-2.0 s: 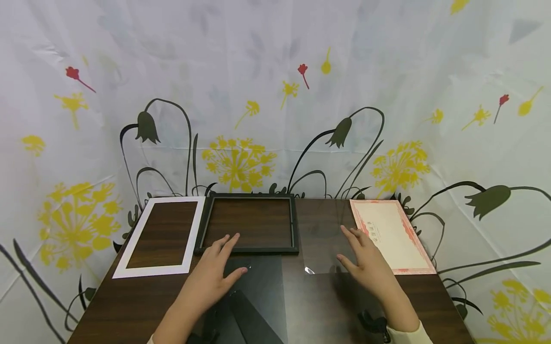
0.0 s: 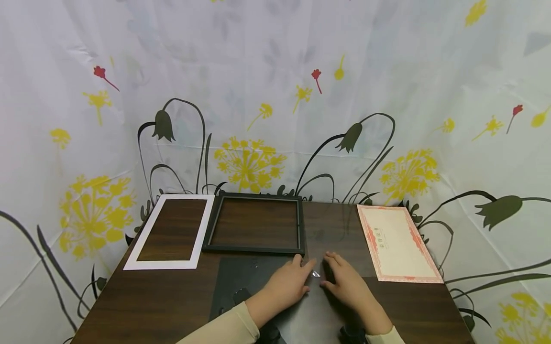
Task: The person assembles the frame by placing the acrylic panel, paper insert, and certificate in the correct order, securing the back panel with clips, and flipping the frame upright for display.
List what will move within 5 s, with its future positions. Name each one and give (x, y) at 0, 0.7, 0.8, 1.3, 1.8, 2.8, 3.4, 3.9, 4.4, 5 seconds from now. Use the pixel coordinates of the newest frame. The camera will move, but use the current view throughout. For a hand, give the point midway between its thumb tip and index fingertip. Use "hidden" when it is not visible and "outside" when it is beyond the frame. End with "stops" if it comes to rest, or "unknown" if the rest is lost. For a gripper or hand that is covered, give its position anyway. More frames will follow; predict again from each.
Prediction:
clear acrylic panel: (337, 239) (337, 239) (337, 239) (337, 239) (338, 242) (341, 245) (340, 246) (333, 242) (332, 233) (322, 234)
left hand: (302, 273) (307, 273) (307, 273) (302, 271) (298, 270) (306, 263) (307, 264) (300, 253) (298, 248) (301, 258)
right hand: (311, 267) (310, 271) (310, 271) (311, 271) (310, 271) (311, 274) (309, 277) (314, 274) (321, 267) (324, 264)

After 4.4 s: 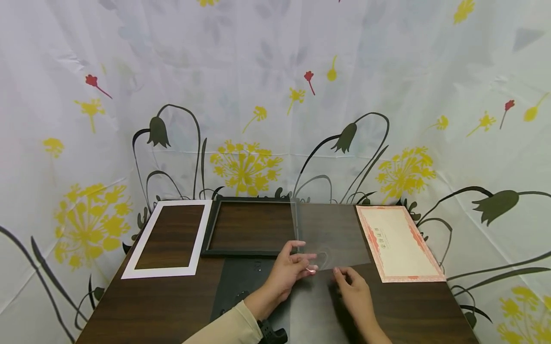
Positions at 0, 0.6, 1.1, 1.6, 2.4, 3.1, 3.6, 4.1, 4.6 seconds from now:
clear acrylic panel: (330, 234) (320, 235) (313, 238) (307, 242) (292, 236) (262, 227) (256, 227) stops
left hand: (297, 250) (300, 260) (280, 241) (258, 232) (240, 240) (215, 235) (207, 236) (207, 236) (205, 230)
right hand: (321, 269) (323, 266) (328, 268) (328, 270) (324, 246) (300, 254) (291, 251) stops

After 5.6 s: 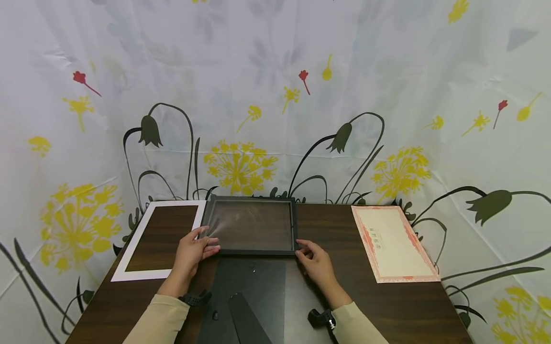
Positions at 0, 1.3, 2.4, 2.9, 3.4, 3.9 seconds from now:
left hand: (199, 231) (201, 229) (206, 234) (211, 237) (211, 238) (190, 237)

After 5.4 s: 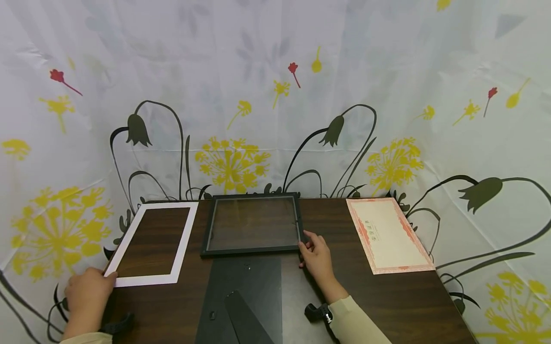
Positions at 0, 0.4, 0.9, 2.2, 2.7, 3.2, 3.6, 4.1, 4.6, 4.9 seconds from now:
white paper mat insert: (152, 243) (150, 245) (150, 244) (145, 239) (148, 235) (150, 224) (162, 236) (182, 247) (189, 248) (189, 246)
left hand: (101, 277) (96, 282) (92, 273) (95, 258) (108, 260) (101, 254) (105, 247) (120, 243) (125, 243) (136, 246)

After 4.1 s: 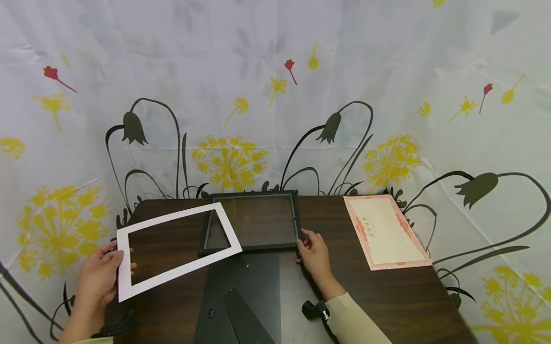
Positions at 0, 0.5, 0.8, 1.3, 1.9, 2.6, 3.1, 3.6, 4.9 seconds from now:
white paper mat insert: (179, 246) (186, 247) (187, 245) (191, 237) (200, 237) (203, 226) (204, 223) (206, 224) (244, 218)
left hand: (117, 243) (122, 242) (133, 245) (135, 243) (144, 244) (148, 240) (148, 236) (151, 235) (192, 229)

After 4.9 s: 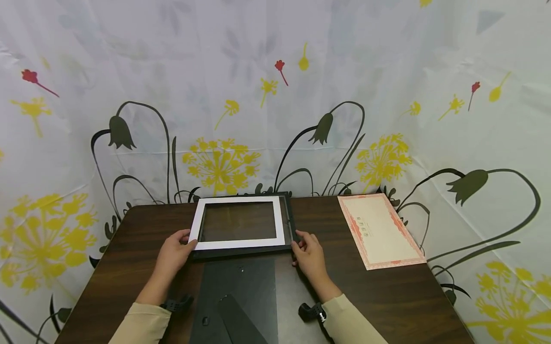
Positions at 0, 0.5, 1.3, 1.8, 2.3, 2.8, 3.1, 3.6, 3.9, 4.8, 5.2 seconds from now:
left hand: (185, 234) (193, 235) (194, 237) stops
right hand: (282, 236) (282, 235) (282, 235) (282, 236) (282, 236) (282, 236) (282, 236) (282, 237) (296, 237) (385, 241) (397, 255)

